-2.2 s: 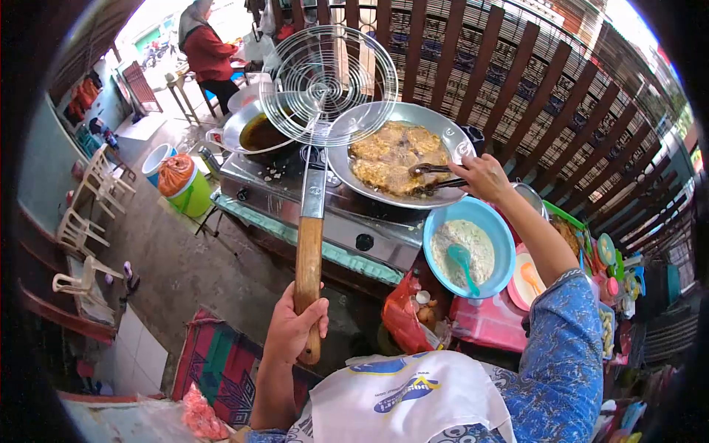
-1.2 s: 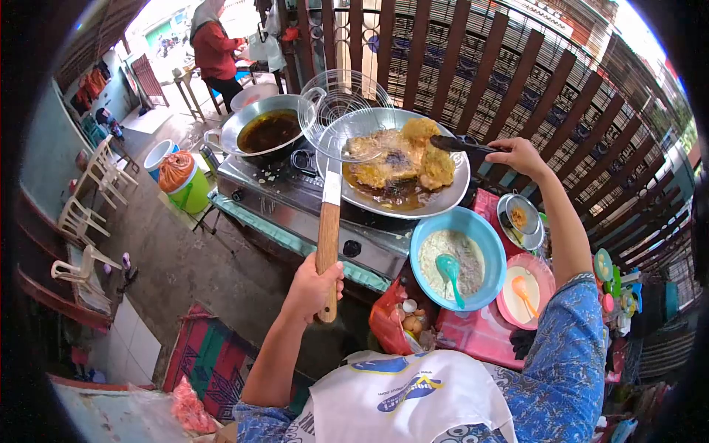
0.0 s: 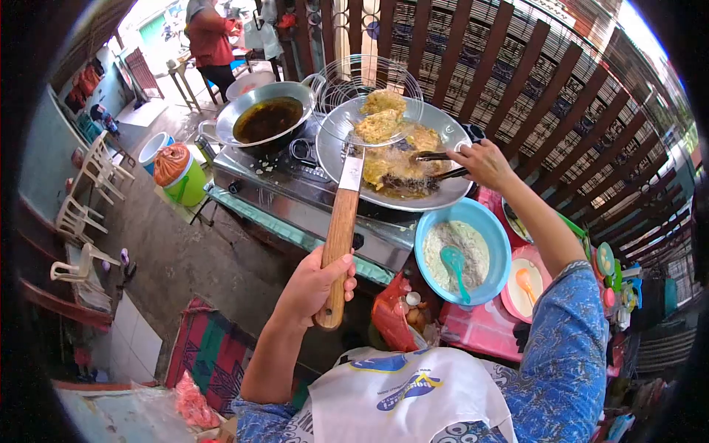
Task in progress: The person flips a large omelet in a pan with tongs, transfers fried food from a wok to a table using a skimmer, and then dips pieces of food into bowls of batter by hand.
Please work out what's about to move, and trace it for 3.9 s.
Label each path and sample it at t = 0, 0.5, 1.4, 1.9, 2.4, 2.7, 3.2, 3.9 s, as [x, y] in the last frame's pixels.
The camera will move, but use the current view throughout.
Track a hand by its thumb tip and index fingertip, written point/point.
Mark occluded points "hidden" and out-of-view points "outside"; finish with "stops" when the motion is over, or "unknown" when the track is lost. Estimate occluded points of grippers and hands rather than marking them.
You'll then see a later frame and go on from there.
wire skimmer with wooden handle: [352, 171] [339, 180] [359, 186] [351, 175] [344, 178] [356, 179] [349, 173] [348, 164]
black tongs: [443, 165] [452, 161] [446, 115] [446, 153] [460, 115] [412, 120] [469, 162] [428, 178]
batch of golden fritters: [380, 119] [368, 127] [387, 131] [377, 123] [369, 128] [373, 130] [372, 120] [372, 108]
left hand: [351, 253]/[352, 251] [343, 262]/[342, 262] [356, 272]/[356, 271] [347, 263]/[348, 262] [349, 257]/[348, 259] [360, 258]/[358, 260] [356, 248]/[354, 253] [347, 250]/[351, 246]
right hand: [467, 174]/[453, 150] [476, 167]/[471, 146] [467, 126]/[472, 127] [458, 166]/[463, 150] [486, 124]/[490, 123] [432, 118]/[436, 126] [486, 174]/[492, 154] [447, 191]/[452, 167]

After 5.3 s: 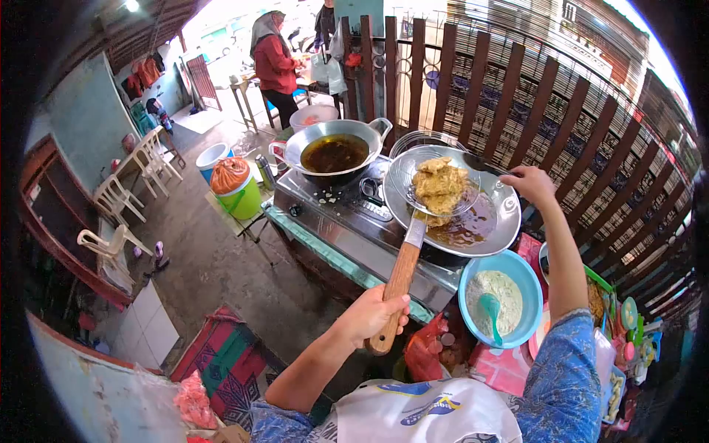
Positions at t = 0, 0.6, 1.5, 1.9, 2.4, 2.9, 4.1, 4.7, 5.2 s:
wire skimmer with wooden handle: [417, 229] [415, 193] [416, 213] [421, 220] [418, 193] [409, 204] [425, 226] [447, 229] [453, 227]
black tongs: [487, 169] [467, 223] [487, 168] [503, 174] [456, 209] [493, 202] [493, 192] [499, 185] [616, 316]
batch of golden fritters: [440, 185] [447, 150] [440, 171] [447, 178] [446, 149] [435, 162] [446, 181] [473, 189] [484, 184]
left hand: [410, 294]/[406, 297] [408, 259]/[406, 264] [417, 269]/[414, 273] [417, 277]/[415, 282] [413, 255]/[411, 260] [405, 260]/[405, 266] [422, 286]/[419, 291] [467, 299]/[460, 303] [463, 295]/[464, 295]
right hand: [503, 178]/[513, 174] [481, 236]/[484, 215] [509, 181]/[509, 182] [509, 188]/[519, 180] [465, 221]/[469, 202] [508, 212]/[512, 208] [503, 205]/[520, 188] [520, 208]/[521, 208] [629, 318]/[609, 317]

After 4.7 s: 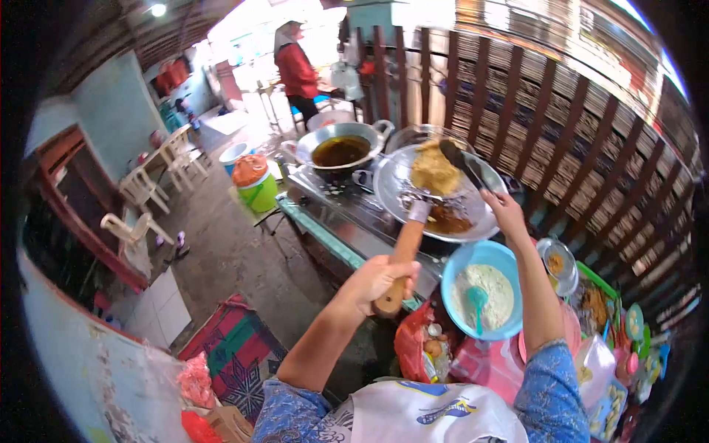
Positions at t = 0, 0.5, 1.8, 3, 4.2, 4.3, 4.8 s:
wire skimmer with wooden handle: [420, 210] [429, 209] [493, 215] [563, 297] [556, 300] stops
black tongs: [468, 169] [603, 308] [584, 317] [584, 317] [590, 313] [589, 312] [606, 278]
small round mesh strainer: [556, 264] [556, 264] [556, 264] [638, 333] [638, 319] [635, 319] [618, 322]
batch of golden fritters: [435, 169] [446, 167] [457, 166] [585, 268] [559, 262] stops
clump of fried batter crumbs: [555, 264] [555, 264] [555, 264] [633, 331] [626, 318] [623, 318] [594, 320]
left hand: [417, 262]/[414, 267] [414, 258]/[419, 261] [490, 263]/[489, 265] [562, 334]/[559, 336] [589, 323]/[583, 320] [589, 320]/[582, 317] [601, 293]/[595, 299]
right hand: [488, 190]/[495, 193] [620, 313]/[596, 310] [568, 290]/[567, 298] [632, 367]/[627, 368] [638, 347]/[634, 349] [636, 347]/[632, 350] [625, 349]/[625, 343]

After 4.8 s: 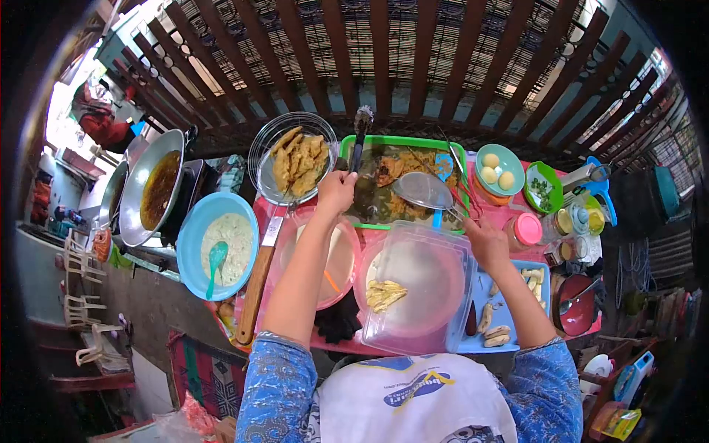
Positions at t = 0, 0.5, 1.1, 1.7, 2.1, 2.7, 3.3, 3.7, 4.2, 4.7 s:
black tongs: [358, 146] [359, 141] [350, 197] hidden hidden hidden hidden hidden hidden hidden
small round mesh strainer: [429, 194] [418, 154] [446, 139] [188, 131] [145, 164] [159, 187] [135, 196] [141, 183] [138, 217] [137, 179]
left hand: [355, 171]/[352, 183] [355, 177]/[352, 185] [389, 212]/[373, 207] [279, 372]/[288, 375] [239, 412]/[238, 407] [259, 407]/[265, 410] [216, 398]/[222, 403] [186, 378]/[193, 382] [213, 383]/[215, 383] [188, 360]/[191, 362]
right hand: [472, 228]/[469, 219] [453, 186]/[449, 172] [486, 192]/[484, 181] [225, 167]/[223, 155] [147, 176]/[147, 166] [166, 191]/[169, 187] [140, 200]/[141, 195] [136, 192]/[138, 181] [137, 222]/[142, 216] [139, 185]/[143, 182]

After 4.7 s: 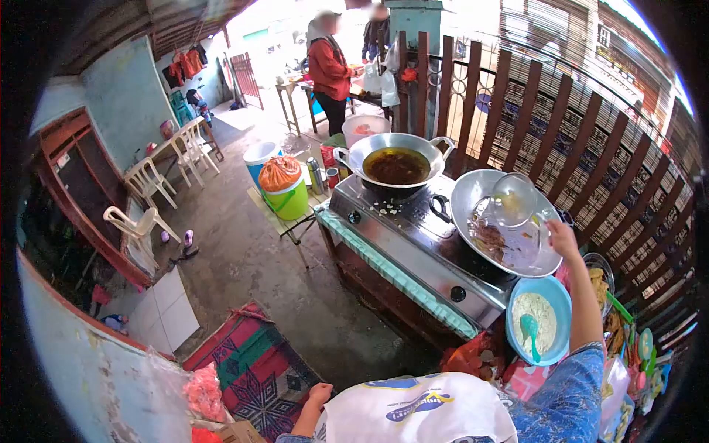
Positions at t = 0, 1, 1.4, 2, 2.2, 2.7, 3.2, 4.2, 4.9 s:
small round mesh strainer: [517, 203] [494, 211] [509, 199] [546, 197] [543, 200] [491, 211] [535, 204] [488, 214] [549, 220]
right hand: [547, 222]/[544, 221] [525, 228]/[518, 232] [533, 217]/[527, 220] [573, 218]/[570, 212] [570, 223]/[567, 215] [522, 230]/[516, 230] [562, 228]/[560, 220] [516, 235]/[510, 237] [572, 241]/[571, 234]

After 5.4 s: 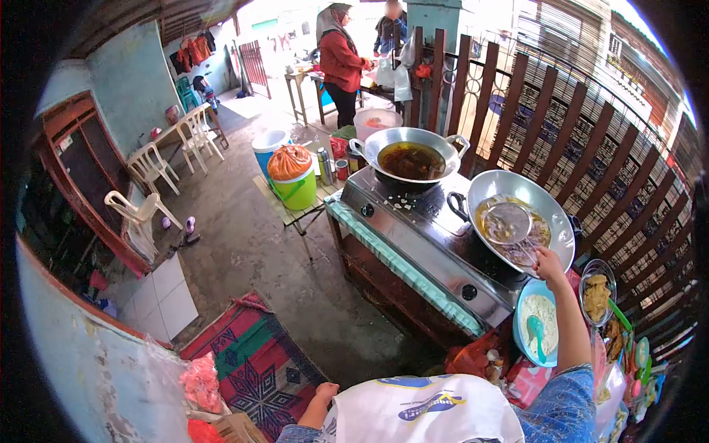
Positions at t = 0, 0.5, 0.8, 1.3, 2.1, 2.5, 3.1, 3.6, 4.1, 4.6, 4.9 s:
small round mesh strainer: [508, 226] [530, 212] [557, 208] [513, 209] [566, 214] [527, 231] [514, 214] [563, 227] [512, 228] [552, 227] [560, 245]
right hand: [536, 248]/[531, 247] [558, 235]/[556, 229] [578, 231]/[578, 223] [541, 231]/[537, 226] [587, 237]/[584, 228] [555, 247]/[551, 245] [547, 238]/[541, 235] [586, 249]/[583, 241] [540, 251]/[536, 247] [577, 250]/[576, 244] [585, 259]/[582, 254]

